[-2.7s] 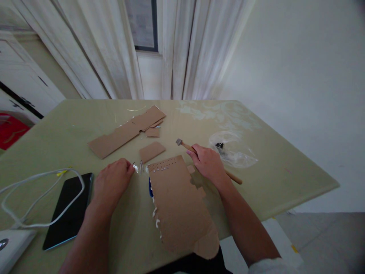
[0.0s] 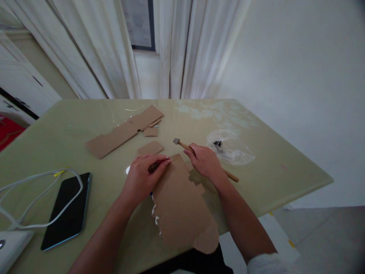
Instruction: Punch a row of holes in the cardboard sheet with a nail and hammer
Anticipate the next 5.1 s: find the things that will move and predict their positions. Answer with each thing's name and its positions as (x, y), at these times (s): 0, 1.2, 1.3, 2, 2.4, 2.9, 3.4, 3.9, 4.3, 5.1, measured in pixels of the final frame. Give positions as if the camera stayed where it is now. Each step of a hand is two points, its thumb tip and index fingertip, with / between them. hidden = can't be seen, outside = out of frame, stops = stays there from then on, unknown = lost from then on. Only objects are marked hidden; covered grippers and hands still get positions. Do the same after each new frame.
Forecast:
left hand: (167, 162)/(168, 161) (170, 161)/(172, 160) (169, 162)/(172, 160) (169, 161)/(172, 160) (169, 161)/(172, 159) (170, 161)/(172, 161) (170, 161)/(173, 160) (170, 161)/(173, 159) (170, 161)/(172, 159) (174, 168)/(173, 158)
right hand: (185, 150)/(189, 154) (190, 153)/(202, 162) (190, 153)/(201, 161) (188, 153)/(200, 162) (187, 154)/(199, 162) (188, 156)/(199, 164) (188, 153)/(201, 163) (188, 156)/(200, 164) stops

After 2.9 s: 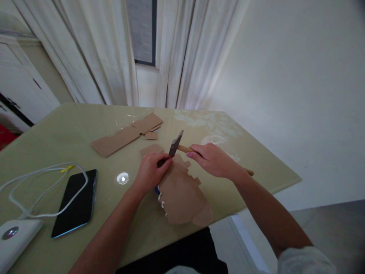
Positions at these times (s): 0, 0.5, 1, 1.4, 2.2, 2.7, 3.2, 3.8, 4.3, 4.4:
wooden-handled hammer: (185, 150) (188, 147) (188, 149) (187, 149) (186, 152) (184, 154) (182, 158) (187, 141) (186, 147) (186, 147)
left hand: (171, 159)/(173, 159) (171, 159)/(174, 159) (171, 159)/(173, 158) (171, 160)/(173, 158) (175, 165)/(173, 158) (175, 165)/(174, 158) (174, 166)/(174, 160) (173, 162)/(172, 156) (168, 157)/(166, 155) (164, 153)/(163, 154)
right hand: (188, 153)/(197, 160) (188, 151)/(198, 159) (188, 153)/(197, 161) (188, 154)/(197, 161) (187, 156)/(195, 163) (187, 158)/(194, 164) (184, 161)/(191, 166) (186, 145)/(192, 152) (184, 150)/(188, 155) (185, 150)/(188, 155)

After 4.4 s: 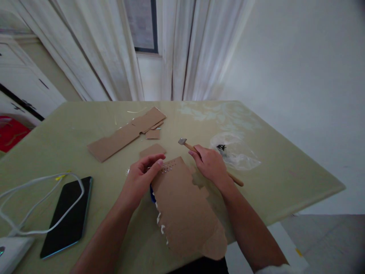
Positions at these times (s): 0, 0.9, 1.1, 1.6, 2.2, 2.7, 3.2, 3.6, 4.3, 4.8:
small metal nail: hidden (141, 167) (141, 168) (139, 165) (165, 153) (173, 163) (175, 165) (173, 165) (174, 163) (173, 162)
left hand: (164, 160)/(164, 158) (139, 168)/(136, 173) (138, 168)/(136, 172) (138, 162)/(136, 163) (167, 154)/(164, 153) (175, 159)/(171, 159) (176, 161)/(173, 162) (172, 162)/(170, 162) stops

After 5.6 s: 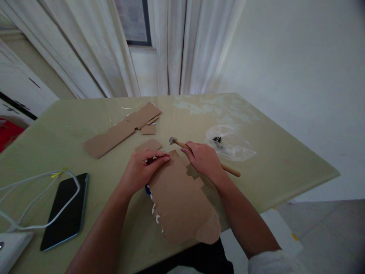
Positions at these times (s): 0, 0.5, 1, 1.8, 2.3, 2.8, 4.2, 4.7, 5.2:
wooden-handled hammer: (182, 145) (183, 145) (188, 140) (186, 141) (184, 143) (185, 143) (187, 148) stops
left hand: (168, 158)/(169, 157) (169, 158)/(170, 159) (169, 158)/(171, 158) (170, 158)/(172, 158) (170, 158)/(173, 158) (171, 158)/(173, 158) (177, 169)/(175, 158) stops
right hand: (183, 148)/(187, 151) (183, 148)/(188, 151) (188, 145)/(199, 155) (186, 145)/(194, 152) (184, 148)/(194, 153) (185, 148)/(196, 154) (188, 152)/(198, 159) stops

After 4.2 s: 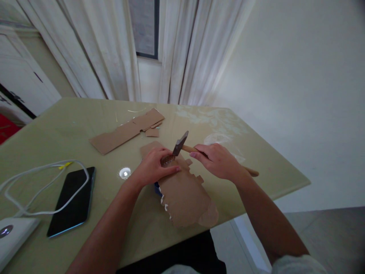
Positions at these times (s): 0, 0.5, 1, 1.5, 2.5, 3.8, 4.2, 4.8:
wooden-handled hammer: (190, 150) (190, 150) (188, 151) (186, 157) (188, 144) (186, 146) stops
large perforated cardboard sheet: (184, 191) (185, 191) (185, 191) (185, 192) (181, 203) (179, 205) (179, 203) (178, 201)
small metal nail: hidden hidden hidden hidden hidden (150, 149) (168, 159) (165, 161)
left hand: (180, 167)/(178, 158) (181, 167)/(178, 159) (180, 167)/(178, 159) (181, 167)/(177, 161) (172, 171)/(171, 158) (151, 149)/(149, 146) (169, 160)/(167, 163) (165, 162)/(165, 162)
right hand: (191, 153)/(199, 160) (191, 153)/(198, 160) (190, 155)/(197, 162) (188, 160)/(193, 165) (187, 147)/(190, 151) (185, 149)/(188, 153) stops

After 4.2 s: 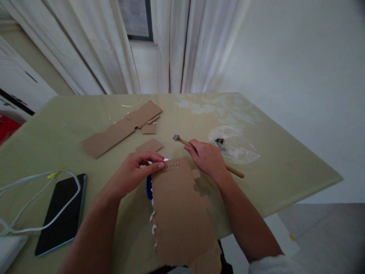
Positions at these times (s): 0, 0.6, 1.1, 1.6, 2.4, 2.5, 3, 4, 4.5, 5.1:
wooden-handled hammer: (186, 144) (186, 145) (186, 145) (185, 145) (186, 145) (185, 145) (184, 146) (184, 146) (201, 147) (199, 149)
small metal nail: (164, 162) (161, 164) (156, 156) (169, 157) (173, 161) (174, 162) (173, 161) (178, 164) (178, 162) (178, 161)
left hand: (164, 163)/(163, 166) (161, 167)/(161, 166) (156, 157)/(155, 159) (165, 158)/(169, 155) (172, 162)/(172, 162) (173, 161)/(171, 163) (173, 161)/(172, 163) (176, 165)/(177, 168) stops
right hand: (185, 146)/(190, 150) (185, 147)/(191, 151) (185, 147)/(190, 151) (185, 148)/(190, 150) (185, 148)/(190, 151) (185, 148)/(189, 151) (184, 149)/(189, 151) (184, 149)/(188, 154) (202, 153)/(214, 163) (199, 155)/(211, 165)

